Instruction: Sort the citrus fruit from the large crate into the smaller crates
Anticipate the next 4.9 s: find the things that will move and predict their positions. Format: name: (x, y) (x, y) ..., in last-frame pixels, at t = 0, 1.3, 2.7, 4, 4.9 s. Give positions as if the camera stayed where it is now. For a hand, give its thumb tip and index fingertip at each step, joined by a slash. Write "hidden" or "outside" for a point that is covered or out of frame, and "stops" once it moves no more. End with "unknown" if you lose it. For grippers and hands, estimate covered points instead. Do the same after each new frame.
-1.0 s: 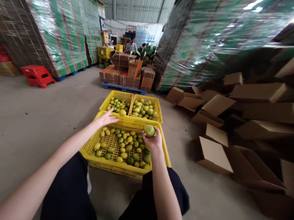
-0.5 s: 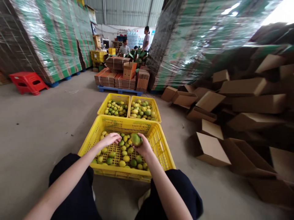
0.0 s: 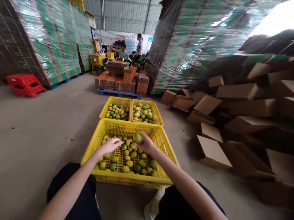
pale yellow-green citrus fruit: hidden hidden (121, 139) (130, 135) (133, 136)
left hand: (122, 143)/(122, 146) (123, 156)/(120, 155) (126, 137)/(125, 140) (133, 142)/(129, 131) (136, 143)/(130, 132)
right hand: (139, 134)/(136, 136) (142, 160)/(140, 156) (129, 161)/(129, 162) (141, 141)/(146, 132) (139, 140)/(144, 131)

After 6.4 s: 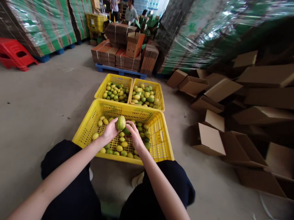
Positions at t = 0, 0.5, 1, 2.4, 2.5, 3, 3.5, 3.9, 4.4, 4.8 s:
pale yellow-green citrus fruit: (121, 123) (131, 126) (137, 137) (135, 124) (136, 124) (133, 129) (133, 133) (136, 132) (135, 132) (133, 135)
dark green citrus fruit: (127, 130) (128, 133) (128, 137) (122, 122) (122, 122) (117, 122) (114, 124) (115, 127) (112, 127) (116, 133)
left hand: (119, 117)/(124, 117) (128, 131)/(130, 117) (131, 147)/(134, 130) (122, 121)/(126, 113) (121, 123)/(125, 111) (116, 113)/(121, 116) (116, 115)/(118, 119) (117, 118)/(118, 119) (116, 117)/(117, 122) (122, 123)/(124, 132)
right hand: (126, 125)/(124, 123) (127, 129)/(128, 123) (141, 131)/(131, 133) (137, 123)/(137, 118) (138, 122)/(136, 117) (136, 119)/(133, 122) (134, 121)/(130, 124) (140, 118)/(133, 124) (135, 121)/(131, 126) (135, 124)/(129, 130)

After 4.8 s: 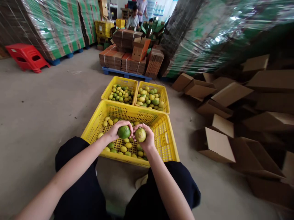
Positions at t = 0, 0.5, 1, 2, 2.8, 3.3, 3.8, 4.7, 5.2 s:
pale yellow-green citrus fruit: (141, 134) (143, 129) (143, 129) (131, 106) hidden hidden hidden hidden hidden
dark green citrus fruit: (124, 131) (121, 123) (122, 126) (116, 118) (119, 135) (150, 98) hidden hidden hidden
ridged yellow-green citrus fruit: hidden hidden hidden hidden hidden hidden hidden (150, 128) (164, 132)
left hand: (130, 122)/(132, 131) (121, 116)/(125, 117) (121, 118)/(123, 118) (112, 113)/(116, 108) (118, 126)/(118, 126) (142, 96)/(141, 95) (112, 139)/(111, 137) (142, 123)/(141, 124) (132, 147)/(134, 146)
right hand: (142, 124)/(136, 129) (147, 121)/(142, 120) (147, 126)/(142, 118) (137, 104)/(133, 107) (141, 129)/(139, 129) (137, 130)/(137, 131) (139, 131)/(138, 134) (151, 122)/(152, 123) (163, 124)/(162, 126)

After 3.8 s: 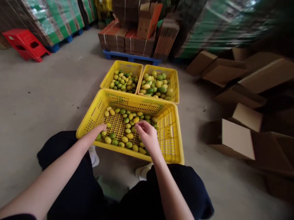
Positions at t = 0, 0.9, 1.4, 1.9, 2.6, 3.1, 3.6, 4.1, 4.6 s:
ridged yellow-green citrus fruit: hidden (151, 121) (167, 127) (175, 131) (151, 120) (142, 118) (142, 120) (142, 120) (141, 123)
left hand: (112, 130)/(111, 128) (143, 115)/(142, 116) (134, 139)/(135, 137) unknown
right hand: (136, 125)/(135, 128) (152, 114)/(155, 115) (166, 117)/(166, 119) (175, 121)/(173, 121) (149, 121)/(153, 109) (134, 123)/(142, 110) (135, 124)/(142, 112) (134, 124)/(143, 112) (143, 117)/(141, 115)

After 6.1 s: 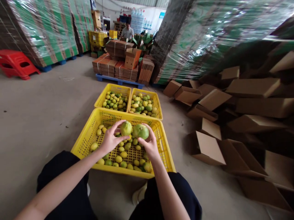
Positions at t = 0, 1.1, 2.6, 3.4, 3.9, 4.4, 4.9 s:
ridged yellow-green citrus fruit: (126, 128) (117, 132) (121, 129) (124, 129) (126, 128) (121, 127) (120, 133)
large green citrus fruit with pale patch: (141, 132) (134, 134) (137, 137) (137, 133) (135, 132) (134, 132) (135, 137)
left hand: (129, 137)/(126, 122) (117, 125)/(120, 127) (116, 124)/(128, 132) (129, 134)/(124, 123) (127, 136)/(124, 124) (126, 131)/(123, 125) (121, 126)/(123, 129)
right hand: (137, 137)/(141, 127) (139, 131)/(134, 131) (142, 128)/(132, 134) (132, 136)/(139, 128) unknown

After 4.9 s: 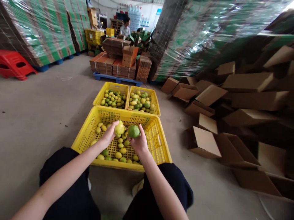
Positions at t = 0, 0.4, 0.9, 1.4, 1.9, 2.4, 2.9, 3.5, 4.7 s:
ridged yellow-green citrus fruit: (119, 128) (113, 129) (118, 137) (120, 138) (112, 127) (111, 125) (115, 131) (139, 130) (136, 133)
large green citrus fruit with pale patch: (134, 131) (138, 135) (136, 137) (134, 137) (130, 132) (131, 131) (128, 128) (125, 125) (115, 130)
left hand: (119, 121)/(121, 124) (115, 121)/(118, 123) (122, 128)/(125, 137) (124, 130)/(128, 139) (112, 118)/(116, 122) (110, 117)/(116, 118) (115, 121)/(119, 123) (125, 126)/(125, 121) (113, 120)/(115, 122)
right hand: (138, 124)/(136, 127) (142, 126)/(137, 127) (138, 128)/(136, 129) (135, 127)/(132, 129) (130, 134)/(132, 124) (132, 128)/(131, 124) unknown

